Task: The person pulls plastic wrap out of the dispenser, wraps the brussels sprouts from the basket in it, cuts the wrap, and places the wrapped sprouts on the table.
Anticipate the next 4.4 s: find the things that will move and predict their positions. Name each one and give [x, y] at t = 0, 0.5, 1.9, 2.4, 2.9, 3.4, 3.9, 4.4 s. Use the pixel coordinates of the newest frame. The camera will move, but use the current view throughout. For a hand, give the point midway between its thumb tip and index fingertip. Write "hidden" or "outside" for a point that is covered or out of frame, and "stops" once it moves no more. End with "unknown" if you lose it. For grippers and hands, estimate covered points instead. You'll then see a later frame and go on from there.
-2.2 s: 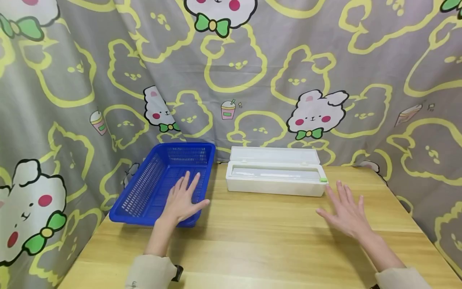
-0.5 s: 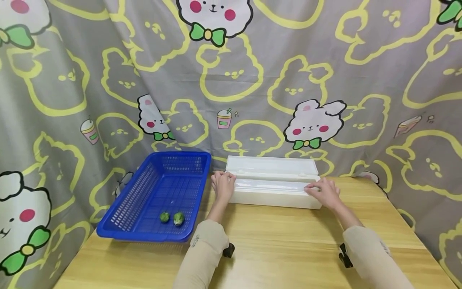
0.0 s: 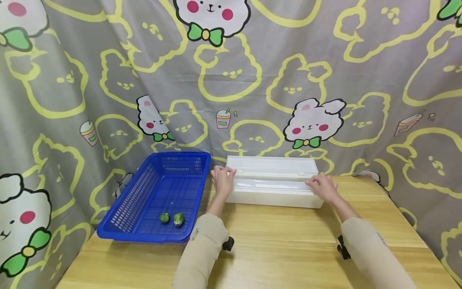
clear plastic wrap sheet: [273, 184] [274, 177] [274, 148] [276, 141] [278, 153] [279, 193] [280, 237] [275, 249]
left hand: [234, 172] [232, 164] [218, 114] [212, 99] [205, 119] [199, 199] [209, 275] outside
right hand: [309, 185] [312, 170] [336, 114] [352, 98] [373, 121] [383, 193] [374, 284] outside

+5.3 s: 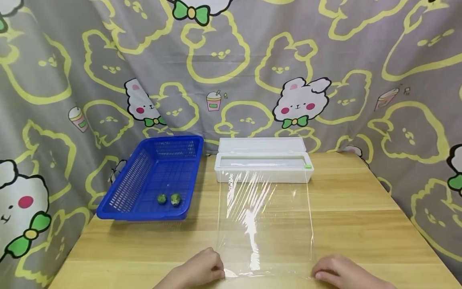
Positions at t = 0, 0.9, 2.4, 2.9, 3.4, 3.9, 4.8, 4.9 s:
green brussels sprout: [175, 199] [175, 199] [175, 199] [175, 199] [175, 199] [175, 199] [177, 194] [177, 190]
left hand: [223, 280] [215, 278] [218, 238] [192, 202] [174, 189] [179, 197] [181, 196] [181, 192]
right hand: [316, 280] [324, 277] [312, 252] [312, 252] [310, 251] stops

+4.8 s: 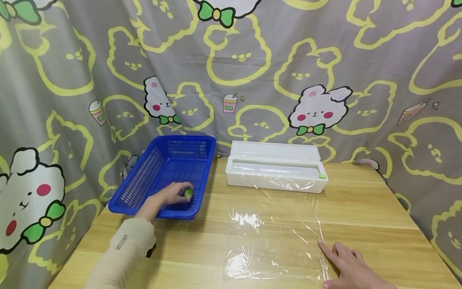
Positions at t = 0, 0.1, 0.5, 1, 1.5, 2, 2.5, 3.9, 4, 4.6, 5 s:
green brussels sprout: [188, 193] [189, 190] [189, 184] [198, 186] [220, 199] [250, 222] [265, 242] [276, 243] stops
left hand: [191, 196] [192, 193] [192, 187] [201, 188] [224, 204] [253, 228] [268, 250] [279, 246] [273, 243] [235, 270] [232, 274]
right hand: [321, 264] [321, 264] [321, 264] [322, 266] [323, 266] [323, 265] [324, 266] [325, 265] [325, 265] [326, 264] [334, 260]

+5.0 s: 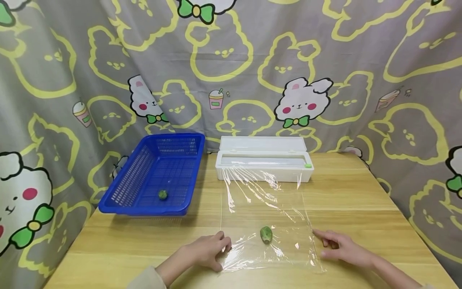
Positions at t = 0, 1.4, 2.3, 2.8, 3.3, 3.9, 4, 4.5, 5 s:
clear plastic wrap sheet: [266, 215] [265, 207] stops
left hand: [224, 263] [223, 238] [227, 226] [226, 228] [225, 233] [260, 230] [264, 231] [266, 235] [264, 235]
right hand: [319, 244] [312, 239] [308, 230] [310, 233] [309, 235] [309, 235] [310, 235] [309, 234] [272, 235]

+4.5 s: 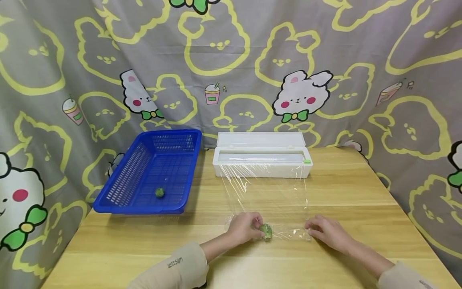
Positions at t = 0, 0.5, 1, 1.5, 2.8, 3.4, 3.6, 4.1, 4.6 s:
clear plastic wrap sheet: [266, 203] [264, 202] [263, 200] [262, 198] [262, 192] [263, 190] [263, 189] stops
green brussels sprout: [266, 231] [264, 232] [264, 230] [264, 226] [263, 214] [265, 211] [265, 207] [266, 201] [262, 198]
left hand: [264, 234] [262, 234] [260, 234] [256, 224] [264, 217] [266, 214] [264, 211] [263, 205] [251, 196]
right hand: [307, 232] [269, 233] [267, 235] [267, 228] [264, 207] [272, 205] [269, 208] [266, 205] [263, 198]

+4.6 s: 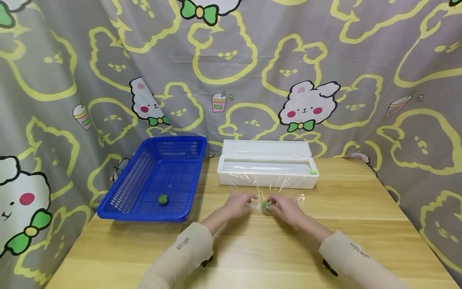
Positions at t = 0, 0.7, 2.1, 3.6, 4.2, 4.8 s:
clear plastic wrap sheet: [266, 195] [268, 195] [268, 195] [254, 194] stops
green brussels sprout: [266, 207] [268, 202] [268, 196] hidden hidden [267, 196]
left hand: [256, 205] [269, 203] [268, 197] [297, 187] [309, 178] [310, 183]
right hand: [268, 207] [271, 197] [279, 192] [311, 171] [313, 174] [314, 175]

